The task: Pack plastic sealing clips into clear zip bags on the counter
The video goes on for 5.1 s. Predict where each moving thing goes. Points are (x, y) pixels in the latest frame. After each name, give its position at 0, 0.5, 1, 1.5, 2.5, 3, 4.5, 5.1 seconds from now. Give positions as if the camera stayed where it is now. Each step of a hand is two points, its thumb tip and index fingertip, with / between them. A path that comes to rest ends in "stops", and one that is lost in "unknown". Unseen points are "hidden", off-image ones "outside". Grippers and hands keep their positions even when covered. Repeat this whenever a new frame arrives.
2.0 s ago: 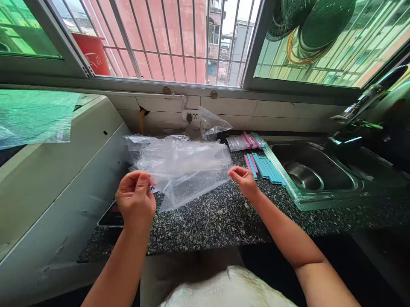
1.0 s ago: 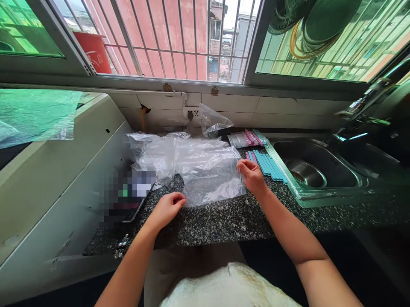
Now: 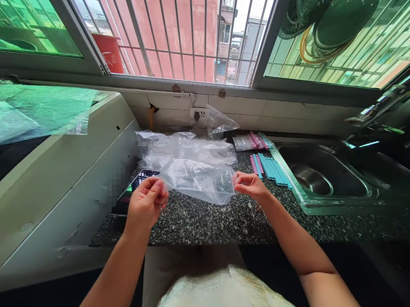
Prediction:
clear plastic zip bag: (197, 182) (198, 180) (204, 177) (205, 178) (199, 174) (201, 175) (211, 182) (213, 181)
left hand: (165, 181)/(161, 184) (164, 186)/(157, 184) (168, 194)/(166, 183) (168, 189)/(169, 187) (168, 186)/(168, 177) (167, 184)/(168, 188) (197, 162)/(198, 169) (187, 161)/(187, 168)
right hand: (235, 187)/(238, 191) (238, 175)/(240, 182) (244, 175)/(238, 176) (240, 174)/(241, 176) (218, 166)/(218, 171) (225, 159)/(226, 163) (203, 165)/(210, 168) (197, 162)/(199, 165)

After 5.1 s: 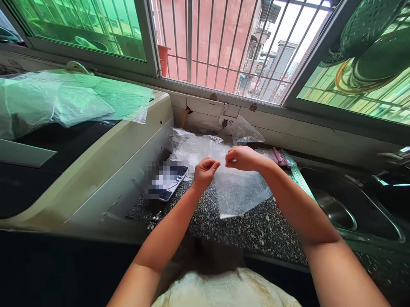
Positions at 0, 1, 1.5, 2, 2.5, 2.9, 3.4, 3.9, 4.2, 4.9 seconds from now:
clear plastic zip bag: (240, 185) (242, 203) (238, 209) (238, 209) (240, 208) (237, 209) (234, 211) (233, 211) (235, 210) (230, 215)
left hand: (220, 162)/(219, 168) (221, 172)/(217, 177) (224, 178)/(223, 181) (224, 178)/(220, 184) (224, 176)/(219, 182) (221, 177)/(218, 183) (224, 179)/(223, 183) (223, 179)/(222, 184) (222, 178)/(221, 183) (226, 181)/(224, 186)
right hand: (227, 164)/(228, 168) (240, 175)/(242, 180) (235, 180)/(237, 184) (234, 181)/(235, 184) (245, 176)/(245, 179) (243, 177)/(244, 181) (237, 178)/(237, 182) (239, 178)/(239, 181) (243, 175)/(243, 178) (236, 177)/(237, 181)

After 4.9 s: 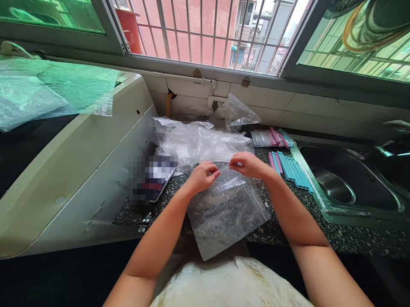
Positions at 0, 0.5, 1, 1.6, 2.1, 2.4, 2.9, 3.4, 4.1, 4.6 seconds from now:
left hand: (219, 172)/(217, 177) (218, 170)/(216, 177) (216, 171)/(214, 177) (217, 168)/(215, 172) (215, 163)/(212, 167) (215, 163)/(213, 168) (218, 163)/(213, 169) (217, 165)/(213, 169) (217, 165)/(213, 169) (220, 169)/(216, 173)
right hand: (230, 167)/(231, 170) (233, 167)/(234, 168) (235, 159)/(234, 162) (227, 163)/(226, 165) (224, 165)/(224, 166) (225, 167)/(228, 170) (226, 170)/(229, 173) (223, 171)/(226, 175) stops

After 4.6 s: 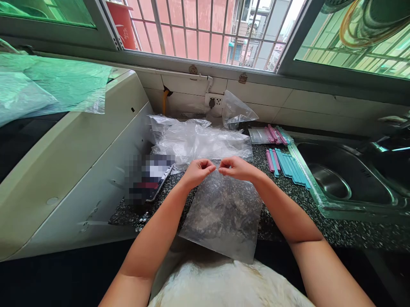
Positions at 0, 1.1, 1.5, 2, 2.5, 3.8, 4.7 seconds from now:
clear plastic zip bag: (224, 209) (222, 206) (221, 207) (220, 203) (223, 205) (224, 201) (223, 199)
left hand: (217, 167)/(213, 171) (217, 166)/(211, 170) (217, 166)/(211, 170) (213, 164)/(208, 168) (216, 171)/(211, 173) (211, 171)/(212, 174) (209, 170)/(210, 169)

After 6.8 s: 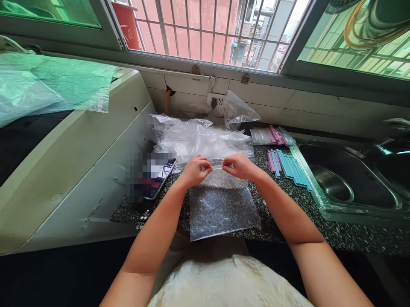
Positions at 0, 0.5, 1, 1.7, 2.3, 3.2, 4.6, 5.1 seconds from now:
clear plastic zip bag: (223, 198) (222, 198) (217, 197) (217, 197) (216, 196) (214, 196) stops

